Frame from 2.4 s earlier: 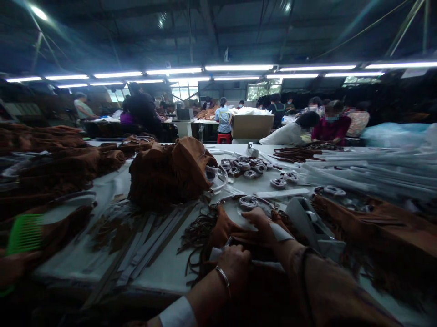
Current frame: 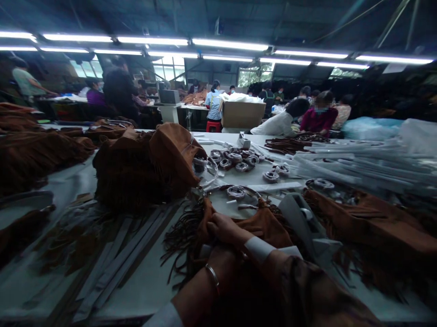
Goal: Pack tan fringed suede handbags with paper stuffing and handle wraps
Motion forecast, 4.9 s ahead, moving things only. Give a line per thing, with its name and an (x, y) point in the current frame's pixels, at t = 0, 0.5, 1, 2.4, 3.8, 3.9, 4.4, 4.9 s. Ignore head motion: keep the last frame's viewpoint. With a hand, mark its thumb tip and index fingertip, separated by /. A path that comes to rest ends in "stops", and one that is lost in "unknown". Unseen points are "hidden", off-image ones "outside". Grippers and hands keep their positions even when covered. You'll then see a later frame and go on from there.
tan fringed suede handbag: (247, 243) (243, 243) (239, 241) (248, 253) (249, 257) stops
right hand: (209, 223)/(211, 224) (236, 228)/(238, 230) unknown

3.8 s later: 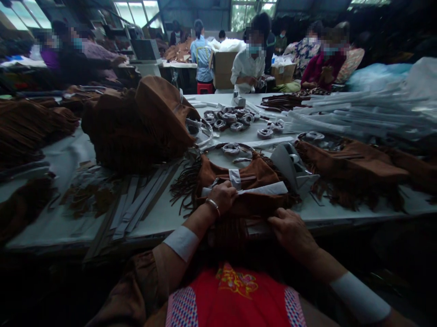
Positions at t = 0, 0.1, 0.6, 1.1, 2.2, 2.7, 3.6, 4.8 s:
right hand: (274, 226)/(269, 225) (272, 229)/(268, 226) (269, 229)/(265, 231) (260, 243)/(255, 237) (272, 246)/(272, 239) (267, 233)/(253, 225) (256, 226)/(248, 230) (242, 206)/(237, 209)

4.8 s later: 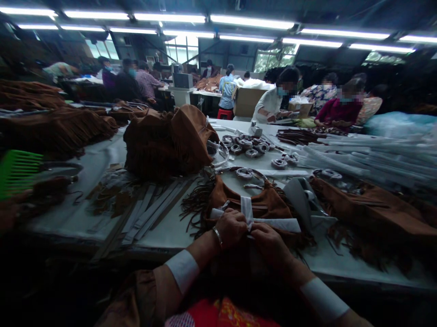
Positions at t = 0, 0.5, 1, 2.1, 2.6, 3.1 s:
left hand: (248, 231)/(246, 232) (248, 235)/(249, 235) (247, 233)/(244, 215) (246, 228)/(242, 212) (243, 228)/(241, 211) (246, 233)/(249, 227)
right hand: (252, 236)/(248, 238) (252, 230)/(251, 238) (247, 228)/(247, 234) (255, 232)/(257, 232) (255, 238)/(248, 232) (257, 240)/(247, 229)

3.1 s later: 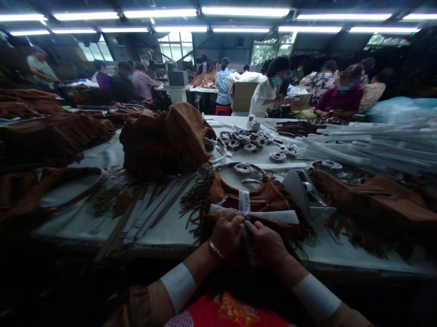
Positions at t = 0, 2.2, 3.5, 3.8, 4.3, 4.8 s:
left hand: (243, 227)/(246, 221) (248, 239)/(248, 227) (249, 247)/(246, 227) stops
right hand: (255, 233)/(245, 223) (325, 198)/(325, 204) unknown

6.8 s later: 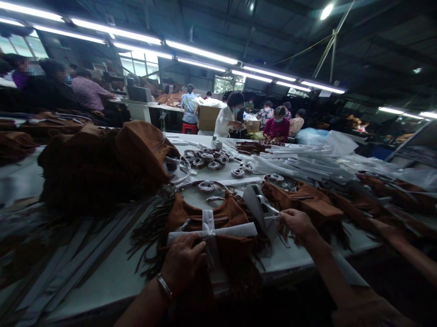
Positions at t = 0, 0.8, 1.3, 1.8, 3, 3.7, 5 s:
tan fringed suede handbag: (210, 233) (210, 233) (210, 233) (210, 233) (210, 233) (210, 233) (210, 244)
narrow white tissue paper band: (210, 233) (210, 233) (210, 233) (210, 233) (210, 233) (210, 233) (210, 245)
left hand: (202, 253)/(207, 244) (203, 261)/(203, 249) (202, 260)/(202, 243) (206, 262)/(207, 246) (204, 262)/(205, 247) (206, 262)/(205, 246) (176, 247)/(172, 226)
right hand: (279, 214)/(278, 218) (210, 263)/(206, 238) (210, 262)/(205, 237) unknown

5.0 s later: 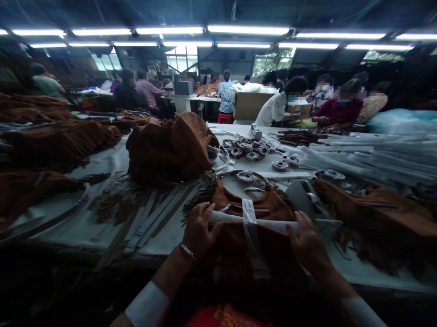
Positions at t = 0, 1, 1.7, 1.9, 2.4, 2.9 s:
right hand: (287, 225)/(291, 211) (268, 279)/(264, 279) (296, 223)/(294, 216) (287, 228)/(285, 228) (278, 233)/(283, 233) (276, 231)/(280, 231)

